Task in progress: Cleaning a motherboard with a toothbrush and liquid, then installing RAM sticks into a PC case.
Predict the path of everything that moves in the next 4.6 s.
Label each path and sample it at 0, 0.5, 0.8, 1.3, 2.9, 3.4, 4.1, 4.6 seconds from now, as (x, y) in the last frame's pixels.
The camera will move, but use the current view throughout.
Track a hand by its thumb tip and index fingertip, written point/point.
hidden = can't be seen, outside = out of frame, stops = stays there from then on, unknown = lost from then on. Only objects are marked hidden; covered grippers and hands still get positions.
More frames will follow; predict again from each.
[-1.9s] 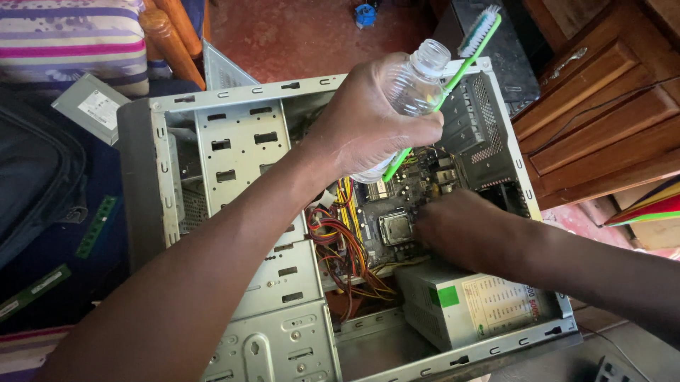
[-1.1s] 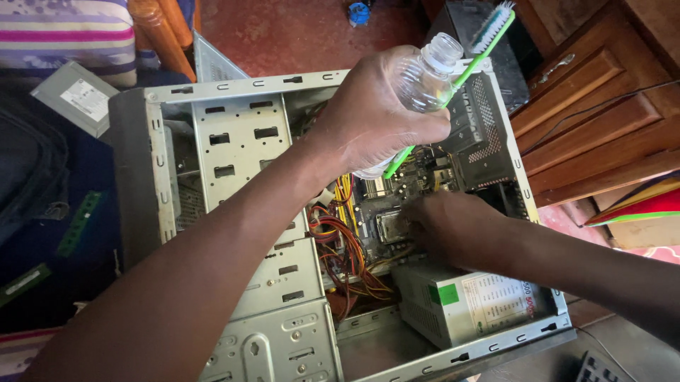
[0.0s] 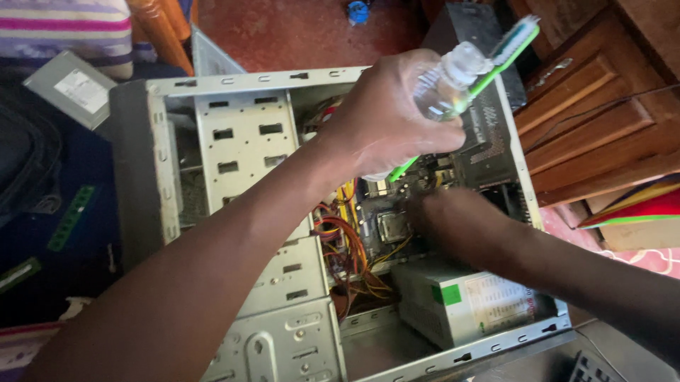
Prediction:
clear plastic bottle: (433, 101) (429, 98) (433, 102) (427, 106) (436, 123) (437, 115) (434, 109) (433, 109)
green toothbrush: (465, 99) (466, 98) (465, 108) (451, 121) (463, 134) (474, 114) (471, 116) (468, 116)
left hand: (455, 127)/(456, 101) (455, 126)/(461, 97) (460, 128)/(462, 99) (458, 128)/(457, 105) (462, 148)/(459, 121) (456, 142)/(462, 116) (461, 135)/(465, 112) (458, 134)/(462, 108)
right hand: (428, 223)/(414, 219) (414, 195)/(409, 197) (409, 199)/(411, 200) (404, 216)/(390, 214) (376, 223)/(412, 220) (426, 231)/(382, 222) (415, 230)/(393, 227) (417, 235)/(386, 230)

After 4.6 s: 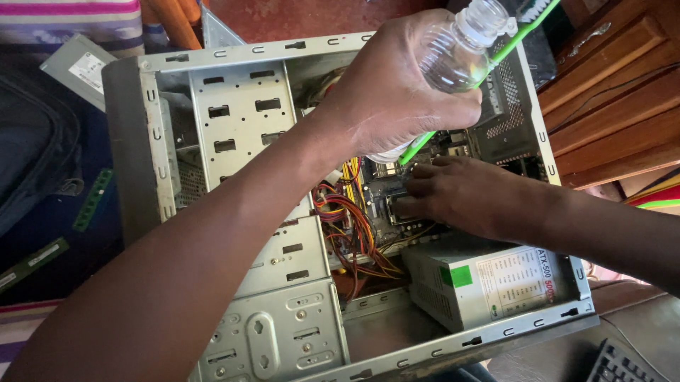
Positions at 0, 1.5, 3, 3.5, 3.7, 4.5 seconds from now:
clear plastic bottle: (444, 68) outside (437, 35) (441, 100) (450, 116) (444, 92)
green toothbrush: (483, 74) outside (569, 47) (573, 131) (563, 134) (585, 120)
square CPU chip: (404, 210) (402, 182) (306, 237) stops
left hand: (472, 95)/(477, 66) outside (477, 78)/(495, 25) (445, 127)/(473, 79) (447, 129)/(471, 96) (453, 121)/(462, 72)
right hand: (430, 213)/(397, 208) (418, 172)/(407, 171) (576, 88)/(537, 99) (638, 155)/(610, 118) (636, 156)/(601, 109) (638, 117)/(649, 135)

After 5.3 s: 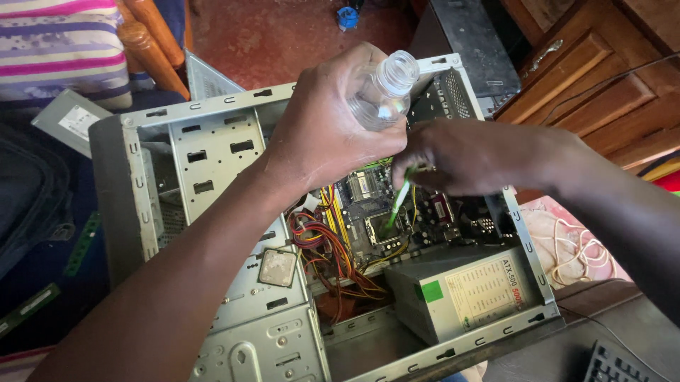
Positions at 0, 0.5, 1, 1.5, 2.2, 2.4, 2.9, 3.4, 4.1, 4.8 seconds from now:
clear plastic bottle: (378, 101) (380, 101) (378, 103) (382, 111) (395, 151) stops
green toothbrush: (405, 186) (396, 173) (397, 176) (394, 172) (399, 189) (404, 190) (400, 195) (404, 190) (392, 192) (397, 195)
left hand: (393, 114)/(393, 93) (397, 120)/(394, 92) (399, 122)/(392, 89) (405, 133)/(398, 101) (413, 176)/(421, 141) (411, 177)/(418, 150) (414, 176)/(426, 144) (420, 171)/(421, 149) stops
right hand: (404, 182)/(396, 192) (388, 162)/(392, 154) (388, 166)/(385, 162) (404, 163)/(398, 154) (408, 170)/(400, 163) (414, 166)/(406, 159) (406, 155)/(397, 148) (416, 170)/(407, 162) (406, 172)/(393, 153) (406, 164)/(397, 147)

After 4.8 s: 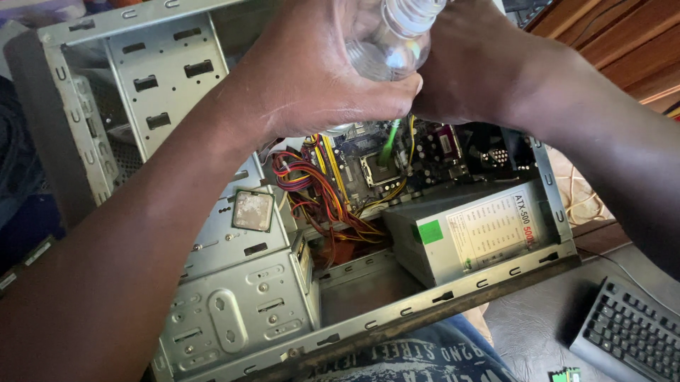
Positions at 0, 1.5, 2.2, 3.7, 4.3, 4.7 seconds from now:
green toothbrush: (395, 124) (391, 128) (403, 128) (437, 124) (411, 133) (417, 131)
left hand: (411, 77)/(423, 45) (411, 78)/(403, 56) (412, 72)/(418, 36) (419, 87)/(421, 33) (418, 80)/(418, 39) (416, 74)/(425, 22)
right hand: (405, 84)/(396, 64) (409, 105)/(409, 79) (410, 95)/(422, 69) (442, 88)/(449, 79) (424, 109)/(423, 98) (423, 103)/(419, 82)

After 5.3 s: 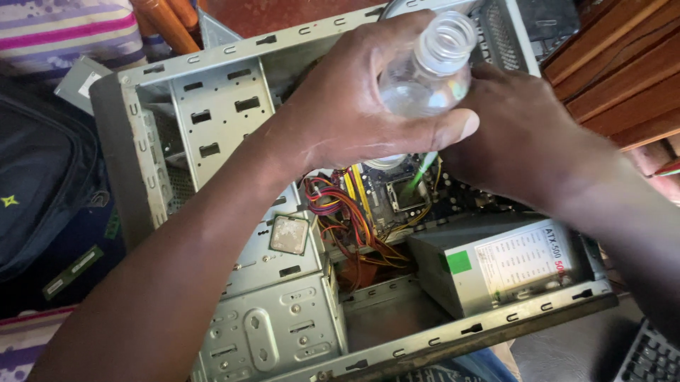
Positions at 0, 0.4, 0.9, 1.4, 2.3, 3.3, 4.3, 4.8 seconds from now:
clear plastic bottle: (421, 91) (418, 88) (404, 67) (413, 89) (322, 36) (369, 56) (381, 87) (379, 81)
green toothbrush: (430, 158) (430, 154) (471, 122) outside outside outside hidden hidden
white bottle cap: hidden hidden hidden hidden (248, 175) outside (414, 22) (409, 15)
left hand: (475, 120)/(462, 75) (473, 116)/(457, 81) (460, 95)/(438, 68) (470, 119)/(471, 89) (387, 51)/(385, 22) (419, 75)/(429, 24) (418, 114)/(413, 90) (411, 118)/(398, 93)
right hand: (440, 128)/(440, 114) (433, 136)/(446, 119) (495, 107)/(496, 99) outside/(490, 48) (274, 201)/(244, 191) (398, 38)/outside (374, 65)/(436, 18) (360, 67)/(408, 28)

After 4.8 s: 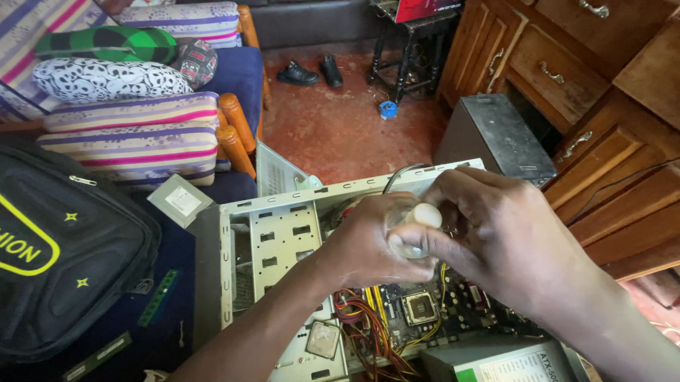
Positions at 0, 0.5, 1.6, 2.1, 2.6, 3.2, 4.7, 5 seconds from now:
clear plastic bottle: (406, 236) (404, 231) (403, 232) (403, 229) (411, 230) (447, 231) (460, 258) (422, 245)
green toothbrush: hidden hidden hidden hidden (447, 178) (391, 186) (419, 193) (418, 203)
white bottle cap: (426, 215) (423, 213) (423, 213) (423, 207) (427, 211) (491, 196) (499, 233) (449, 212)
left hand: (428, 261)/(419, 245) (428, 258)/(425, 243) (429, 259)/(412, 239) (437, 249)/(419, 230) (445, 249)/(426, 230) (376, 160)/(422, 190) (418, 222)/(436, 219) (456, 284)/(436, 226)
right hand: (398, 242)/(425, 218) (419, 239)/(418, 207) (407, 225)/(431, 214) (408, 217)/(435, 220) (415, 225)/(426, 217) (468, 206)/(491, 186) (483, 240)/(489, 230) (440, 215)/(443, 205)

